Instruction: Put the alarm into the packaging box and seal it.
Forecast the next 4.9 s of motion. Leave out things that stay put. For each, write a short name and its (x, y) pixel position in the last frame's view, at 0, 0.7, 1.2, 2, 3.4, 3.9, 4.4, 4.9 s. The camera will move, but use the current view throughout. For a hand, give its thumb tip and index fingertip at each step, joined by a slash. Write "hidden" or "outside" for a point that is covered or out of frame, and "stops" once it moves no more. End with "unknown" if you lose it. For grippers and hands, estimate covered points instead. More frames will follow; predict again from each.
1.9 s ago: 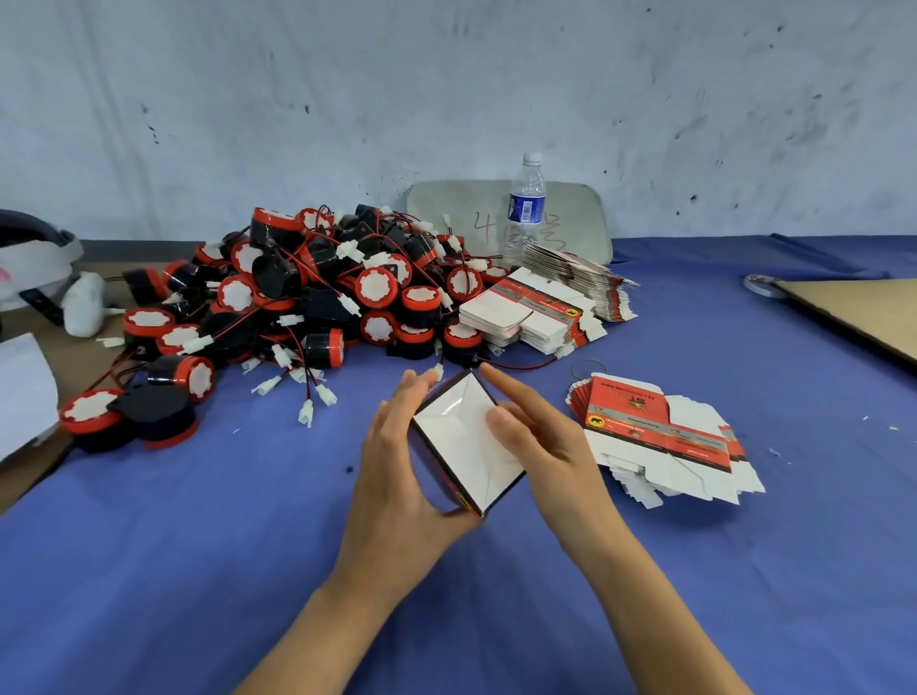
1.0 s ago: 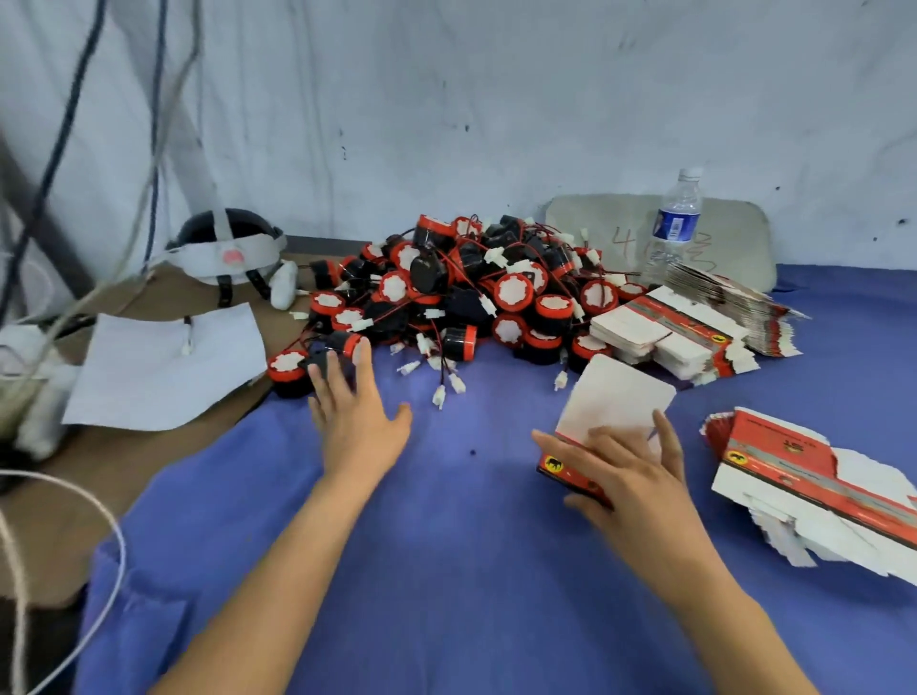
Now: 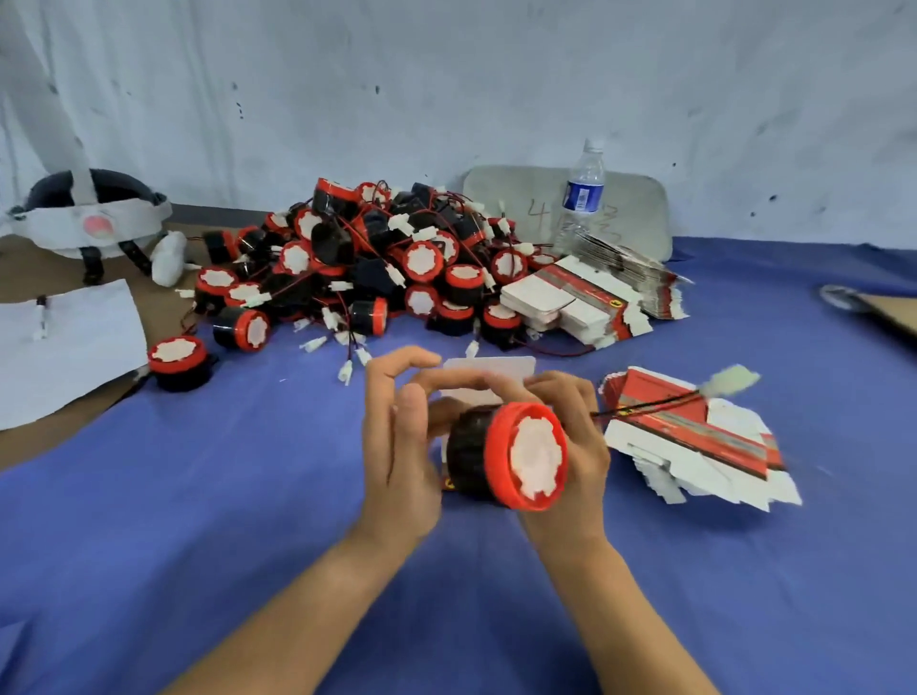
red and white packaging box: (480, 394) (480, 394) (480, 394) (489, 426) (488, 419) (464, 397) (464, 407) (458, 403)
red and black wired alarm: (504, 456) (455, 381) (467, 394) (482, 432) (487, 440) (486, 433) (486, 426) (461, 423)
left hand: (422, 374)/(439, 358) (490, 404)/(448, 349) (503, 417)/(468, 363) (518, 446)/(508, 390) (516, 445)/(503, 422) (490, 433)/(512, 370) (481, 409)/(512, 396) (488, 403)/(490, 388)
right hand: (510, 419)/(507, 366) (589, 381)/(570, 361) (490, 400)/(502, 362) (493, 404)/(502, 399) (502, 397)/(505, 401) (514, 419)/(519, 387) (504, 431)/(485, 427) (495, 415)/(493, 413)

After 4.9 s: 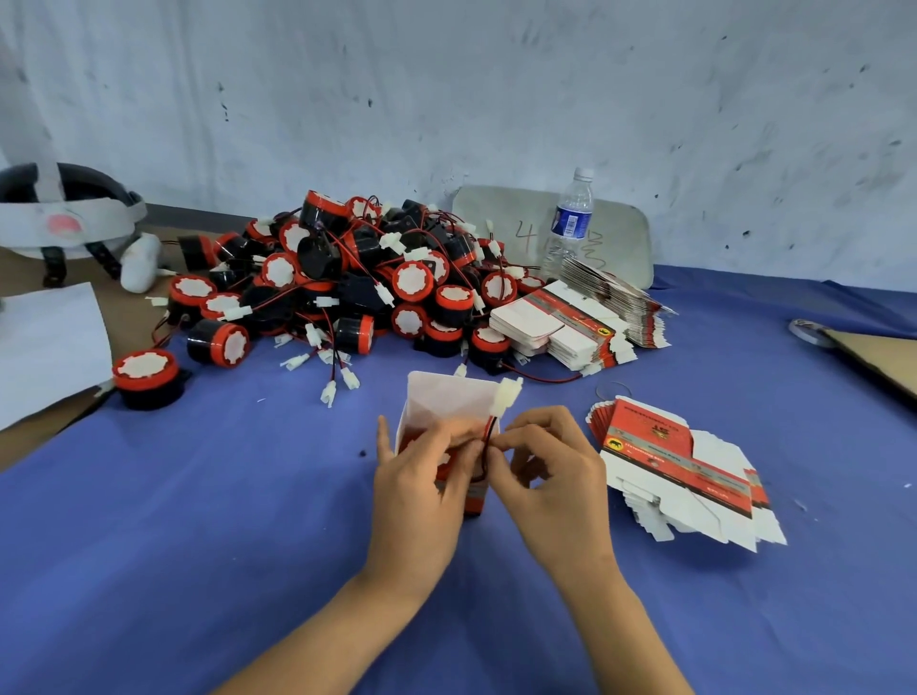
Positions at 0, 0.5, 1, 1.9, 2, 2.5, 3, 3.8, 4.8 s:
red and white packaging box: (451, 437) (467, 441) (473, 441) (478, 440) (477, 440) (476, 444) (483, 436) (521, 471) (507, 471)
red and black wired alarm: (456, 461) (476, 469) (479, 470) (464, 457) (463, 457) (459, 450) (475, 439) hidden hidden
left hand: (482, 437)/(485, 422) (507, 465)/(510, 468) (489, 470)/(501, 467) (496, 479)/(498, 474) (498, 481)/(491, 458) (491, 491)/(499, 461) (459, 449)/(467, 385) (494, 487)/(525, 483) (468, 458)/(483, 464)
right hand: (487, 448)/(486, 447) (500, 442)/(504, 441) (499, 426)/(506, 401) (510, 485)/(515, 485) (503, 475)/(495, 471) (486, 477)/(492, 511) (520, 448)/(507, 437) (567, 389)/(545, 392) (494, 444)/(497, 428)

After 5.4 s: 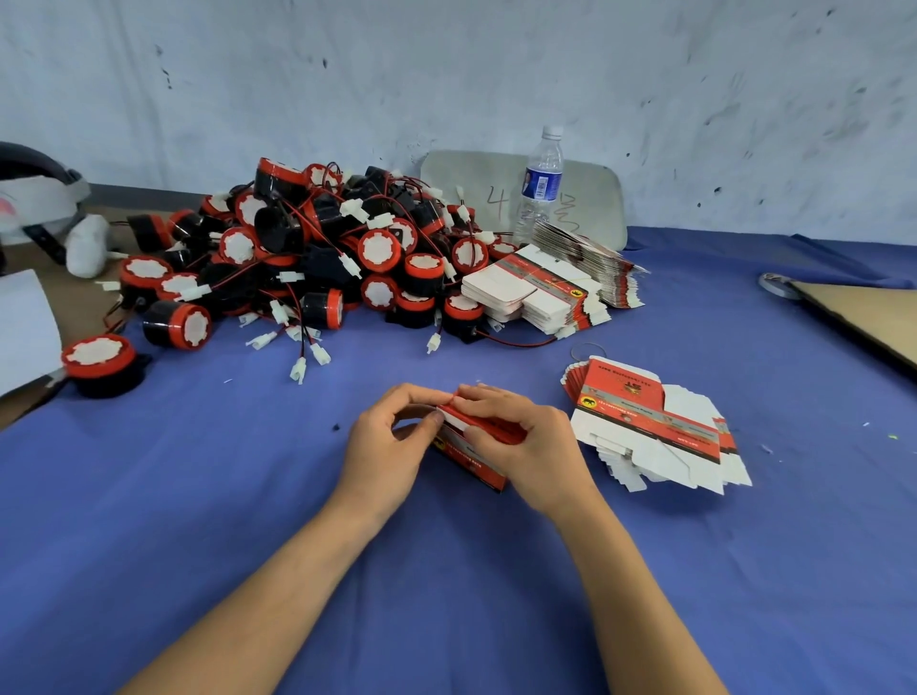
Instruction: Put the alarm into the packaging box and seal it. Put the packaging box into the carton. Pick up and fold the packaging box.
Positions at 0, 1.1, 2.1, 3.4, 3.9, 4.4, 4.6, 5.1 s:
red and white packaging box: (476, 438) (476, 438) (463, 427) outside hidden hidden hidden hidden
red and white packaging box: (649, 423) (649, 423) (649, 423) (649, 423) (662, 426) (655, 280) (514, 309) (507, 385)
left hand: (438, 411)/(453, 401) (434, 416)/(446, 414) (426, 447)/(463, 381) outside (632, 460)/(631, 380) (580, 296)/(582, 309) (438, 336)/(439, 331) (461, 432)/(467, 449)
right hand: (459, 428)/(452, 402) (457, 432)/(447, 401) (457, 450)/(465, 395) unknown

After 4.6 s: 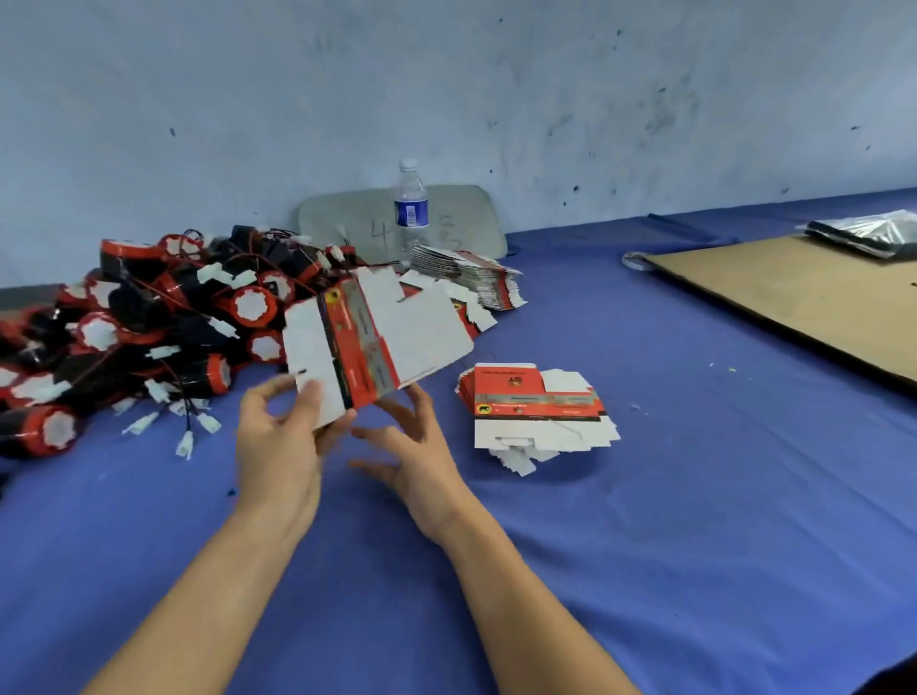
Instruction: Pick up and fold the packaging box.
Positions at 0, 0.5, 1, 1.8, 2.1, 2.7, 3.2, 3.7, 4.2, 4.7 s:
red and white packaging box: (370, 338) (366, 411) (395, 393) (342, 430) (339, 430) (340, 422) (334, 434) (345, 437) (314, 441) (322, 445)
left hand: (307, 379)/(306, 374) (347, 465)/(347, 480) (318, 446)/(329, 421) (366, 469)/(316, 397) (321, 480)/(315, 394) (326, 438)/(328, 427) (348, 443)/(302, 388) (287, 424)/(308, 389) (255, 434)/(300, 434) (274, 422)/(311, 392)
right hand: (365, 432)/(381, 388) (319, 456)/(419, 335) (373, 406)/(414, 356) (376, 389)/(315, 414) (349, 398)/(360, 397) (332, 422)/(386, 380) (342, 421)/(348, 391) (367, 401)/(351, 416) (324, 449)/(343, 415) (358, 409)/(363, 372)

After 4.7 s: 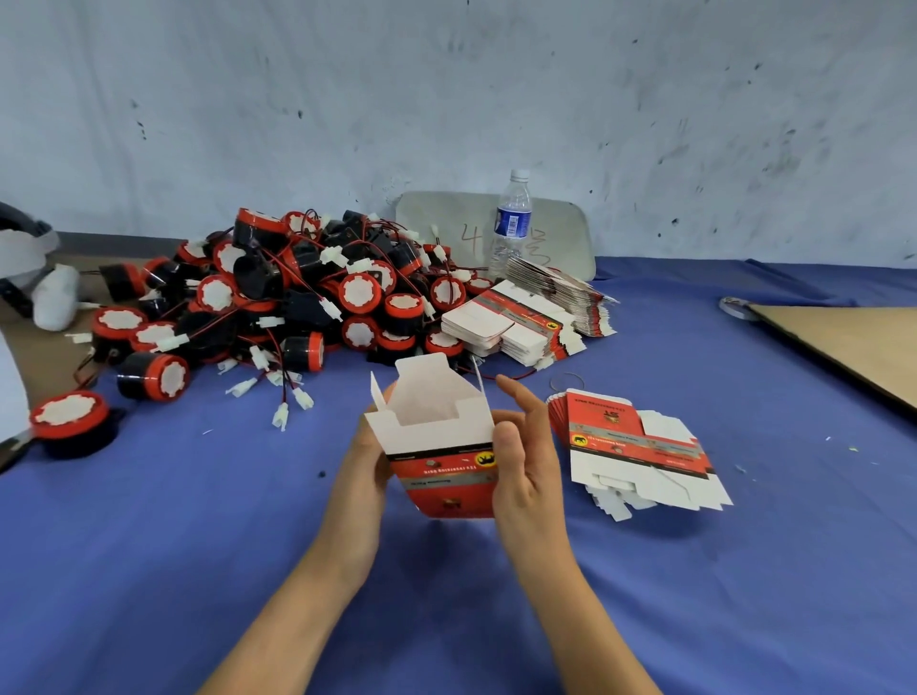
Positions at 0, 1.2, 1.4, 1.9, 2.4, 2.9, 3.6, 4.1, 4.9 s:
red and white packaging box: (441, 451) (454, 464) (439, 471) (475, 468) (484, 444) (463, 456) (445, 451) (457, 450) (456, 454)
left hand: (389, 417)/(425, 392) (420, 465)/(427, 377) (398, 451)/(407, 366) (470, 461)/(452, 380) (467, 458)/(488, 414) (499, 501)/(462, 424) (467, 499)/(417, 381) (473, 493)/(430, 391) (474, 492)/(434, 390)
right hand: (490, 423)/(486, 383) (495, 438)/(483, 386) (459, 433)/(455, 401) (517, 407)/(485, 421) (515, 410)/(515, 397) (492, 418)/(487, 444) (443, 446)/(464, 397) (453, 449)/(457, 382) (456, 443)/(460, 376)

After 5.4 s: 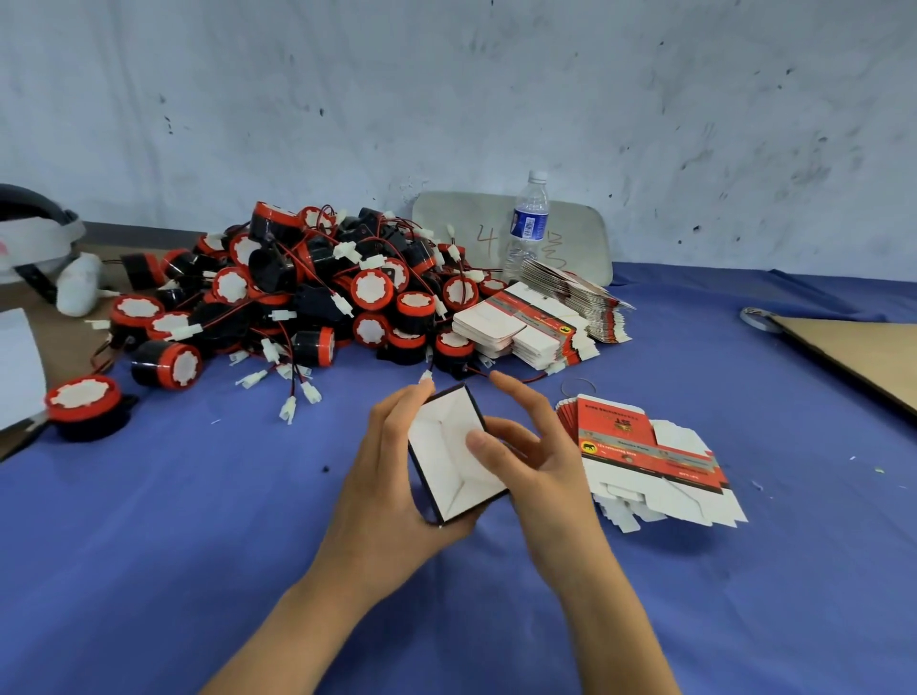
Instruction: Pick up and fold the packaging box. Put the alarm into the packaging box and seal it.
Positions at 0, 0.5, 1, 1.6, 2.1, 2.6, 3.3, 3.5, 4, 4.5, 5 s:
red and white packaging box: (458, 453) (472, 477) (491, 432) (417, 459) (405, 468) (409, 466) (409, 466) (409, 466) (414, 452) (424, 452) (436, 463)
red and black wired alarm: (87, 407) (87, 407) (87, 407) (87, 407) (77, 389) (319, 372) (406, 478) (397, 471) (412, 474) (421, 472) (434, 491)
left hand: (493, 507)/(431, 377) (511, 539)/(462, 383) (440, 489)/(433, 379) (403, 428)/(342, 360) (123, 408)/(109, 374) (362, 381)/(297, 290) (408, 503)/(448, 393) (404, 488)/(434, 382) (446, 516)/(383, 369) (439, 514)/(411, 392) (463, 527)/(424, 394)
right hand: (464, 441)/(480, 380) (490, 490)/(493, 372) (461, 489)/(470, 369) (438, 484)/(419, 450) (431, 488)/(415, 475) (460, 451)/(463, 384) (464, 434)/(482, 382) (429, 459)/(432, 432) (462, 441)/(462, 438) (403, 509)/(414, 433) (415, 478)/(417, 458)

